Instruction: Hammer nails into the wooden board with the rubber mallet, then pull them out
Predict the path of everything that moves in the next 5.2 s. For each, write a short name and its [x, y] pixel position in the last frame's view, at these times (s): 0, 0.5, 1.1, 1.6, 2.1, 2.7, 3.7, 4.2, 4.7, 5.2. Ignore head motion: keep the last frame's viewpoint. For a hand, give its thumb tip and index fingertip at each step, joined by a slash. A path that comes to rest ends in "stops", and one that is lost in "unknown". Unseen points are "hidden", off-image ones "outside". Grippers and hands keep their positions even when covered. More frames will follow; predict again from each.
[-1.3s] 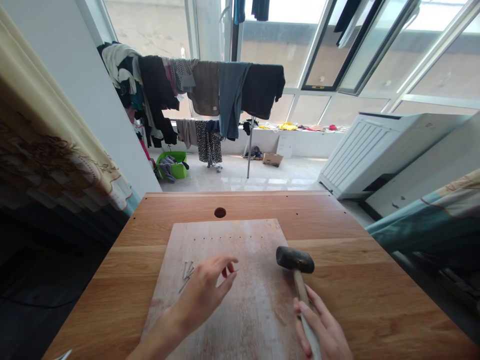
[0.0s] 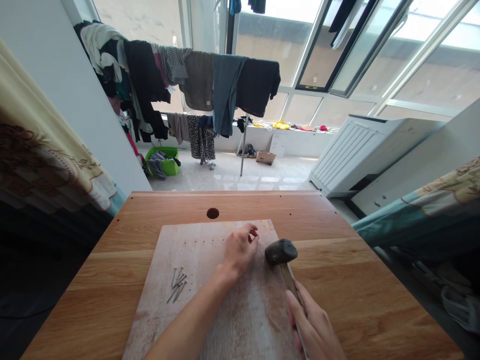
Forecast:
black rubber mallet: [287, 271] [277, 252] [277, 254] [278, 252] [284, 261] [283, 254] [276, 254] [275, 256] [275, 256] [280, 253]
right hand: [288, 309]/[283, 291] [274, 264]/[273, 248] [271, 269]/[277, 247] [273, 272]/[275, 249] [274, 279]/[276, 266] [279, 274]/[278, 258] [273, 275]/[273, 257] [272, 275]/[273, 258] [273, 276]/[274, 257] [276, 272]/[275, 256]

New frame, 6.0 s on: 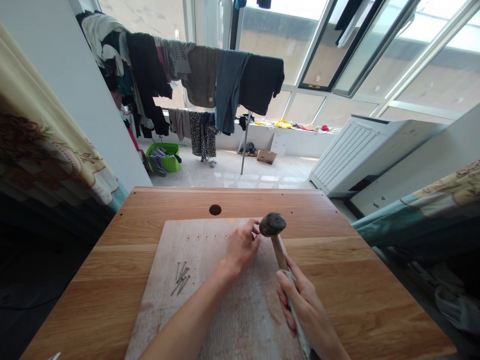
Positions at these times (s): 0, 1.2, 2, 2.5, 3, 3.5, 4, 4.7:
black rubber mallet: [279, 250] [281, 258] [280, 257] [280, 257] [280, 257] [282, 257] [268, 250] [275, 256]
left hand: [257, 237]/[263, 226] [223, 234]/[225, 236] [190, 281]/[193, 288] [249, 231]/[252, 227] [247, 233]/[251, 233] [247, 235]/[252, 235] [246, 236]/[253, 226] [249, 237]/[250, 223]

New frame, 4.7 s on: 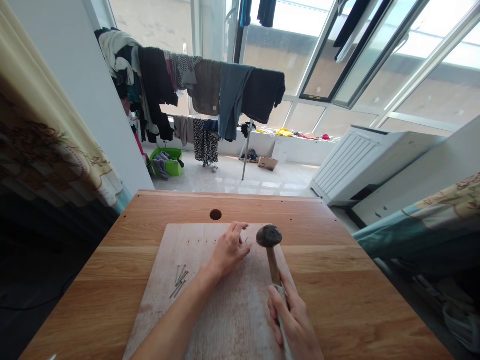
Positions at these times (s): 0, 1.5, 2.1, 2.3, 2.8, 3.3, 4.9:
black rubber mallet: [273, 262] hidden [276, 268] [276, 268] [254, 257] [247, 257] hidden
metal nail: hidden [220, 265] [236, 238] stops
left hand: [248, 243]/[249, 229] [211, 270]/[221, 269] [235, 239]/[238, 239] [235, 241]/[239, 241] [234, 242]/[238, 233] [231, 244]/[238, 235] [220, 246]/[223, 247]

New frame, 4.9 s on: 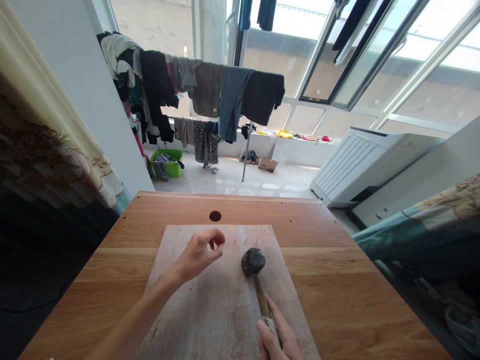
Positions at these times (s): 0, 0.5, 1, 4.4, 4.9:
black rubber mallet: hidden [258, 282] [258, 278] [264, 282] [234, 255]
left hand: [219, 247]/[223, 248] [223, 241]/[225, 242] [222, 243]/[226, 241] [212, 240]/[215, 241] [213, 242]/[217, 234]

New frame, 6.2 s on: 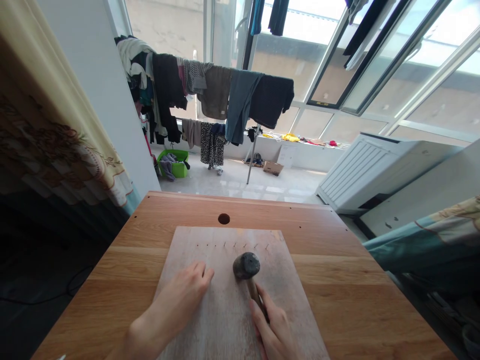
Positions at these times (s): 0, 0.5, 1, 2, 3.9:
black rubber mallet: [252, 288] [251, 285] [251, 283] [247, 285] [219, 253]
metal nail: hidden [205, 282] [205, 282] hidden [206, 242]
left hand: [189, 286]/[206, 288] [214, 241]/[216, 242] [213, 245]/[218, 240] [203, 275]/[204, 273] [201, 245]/[208, 238]

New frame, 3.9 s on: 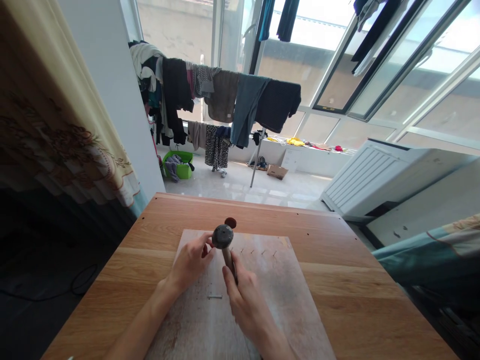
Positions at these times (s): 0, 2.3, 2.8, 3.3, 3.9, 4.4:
black rubber mallet: [228, 259] hidden [238, 280] [218, 258] [225, 269] [284, 303]
metal nail: [215, 297] [203, 251] [205, 247] stops
left hand: [209, 249]/[216, 242] [203, 250]/[207, 253] [203, 249]/[208, 240] [202, 248]/[206, 244] [202, 249]/[207, 238] [203, 250]/[206, 239]

